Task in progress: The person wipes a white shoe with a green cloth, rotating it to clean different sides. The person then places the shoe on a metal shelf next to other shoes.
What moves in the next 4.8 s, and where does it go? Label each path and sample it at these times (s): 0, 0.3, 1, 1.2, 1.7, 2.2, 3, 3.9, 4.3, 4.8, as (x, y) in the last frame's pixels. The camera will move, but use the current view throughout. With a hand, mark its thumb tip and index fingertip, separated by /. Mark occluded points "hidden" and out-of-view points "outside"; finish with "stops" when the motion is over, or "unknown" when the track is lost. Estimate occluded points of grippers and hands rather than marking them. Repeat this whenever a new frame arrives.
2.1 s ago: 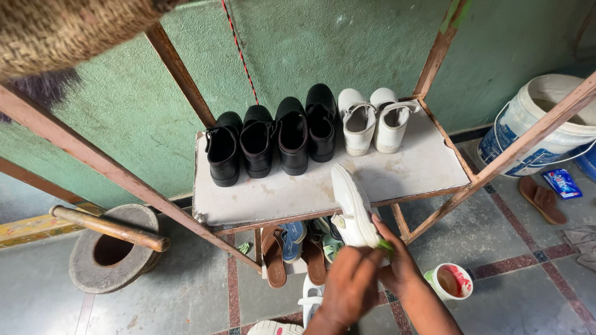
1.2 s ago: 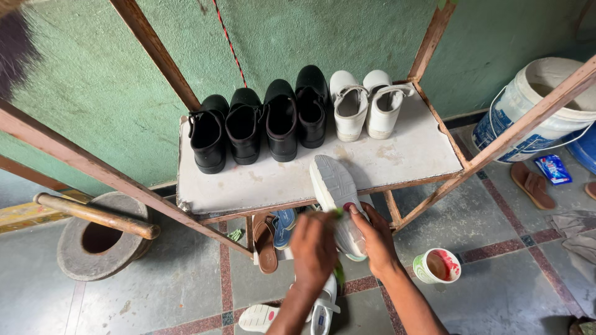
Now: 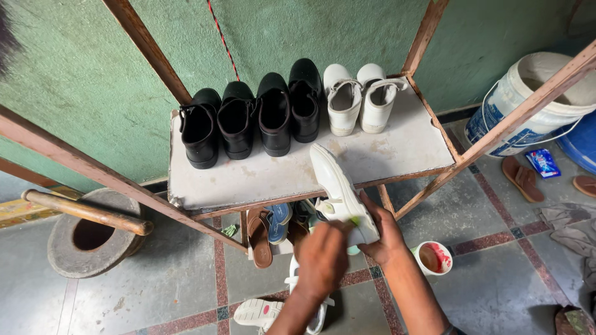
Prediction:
white strap shoe: (342, 195) (344, 193) (342, 198) (339, 198) (340, 203) (334, 210) (329, 209) (326, 208) (333, 211) (370, 185)
green cloth: (353, 222) (356, 235) (333, 209) (324, 204) (336, 214) (307, 196) (309, 202) (321, 197) (340, 210) (354, 218)
left hand: (342, 237)/(348, 227) (349, 243)/(356, 230) (332, 223)/(333, 214) (326, 220)/(327, 211) (336, 229)/(337, 219) (316, 216)/(318, 202) (311, 215)/(312, 201) (325, 218)/(328, 204) (327, 219)/(329, 204) (341, 234)/(348, 219)
right hand: (366, 195)/(351, 197) (366, 195)/(350, 198) (363, 201)/(348, 199) (359, 206)/(344, 196) (357, 213)/(342, 198) (348, 219)/(339, 194) (336, 224)/(335, 192) (335, 225)/(331, 195) (345, 218)/(334, 196) (386, 196)/(357, 186)

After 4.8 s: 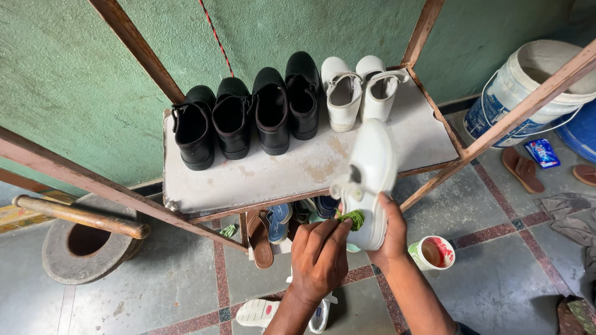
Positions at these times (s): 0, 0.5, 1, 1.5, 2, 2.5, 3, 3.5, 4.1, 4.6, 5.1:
white strap shoe: (368, 184) (377, 190) (353, 191) (344, 187) (334, 197) (329, 201) (337, 189) (340, 187) (337, 190) (334, 204) (329, 202)
green cloth: (352, 220) (344, 233) (339, 219) (354, 225) (324, 233) (333, 219) (372, 230) (341, 210) (342, 215) (317, 232) (322, 221)
left hand: (339, 235)/(346, 220) (338, 233)/(342, 222) (336, 233)/(335, 222) (346, 242)/(355, 227) (345, 239)/(348, 227) (332, 224)/(332, 211) (360, 245)/(367, 228) (340, 232)/(347, 215) (336, 227)/(340, 218) (314, 219)/(309, 214) (322, 220)/(319, 219)
right hand: (383, 195)/(354, 185) (407, 188)/(373, 177) (377, 188)/(347, 183) (383, 186)/(350, 188) (364, 201)/(347, 200) (359, 204)/(346, 199) (369, 197)/(348, 198) (374, 195)/(353, 198) (369, 200)/(353, 197) (366, 209)/(354, 209) (360, 202)/(346, 210)

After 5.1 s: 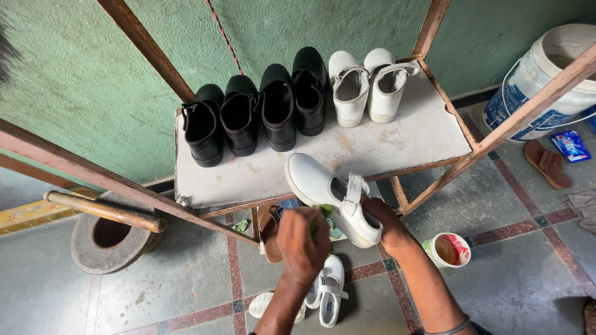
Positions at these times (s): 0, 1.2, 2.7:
white strap shoe: (333, 198) (333, 200) (342, 185)
green cloth: (323, 217) (305, 214) (298, 212)
left hand: (323, 216)/(319, 214) (309, 209)/(304, 204) (291, 200)/(289, 195)
right hand: (365, 198)/(351, 206) (363, 197)/(350, 197) (370, 203)/(366, 179)

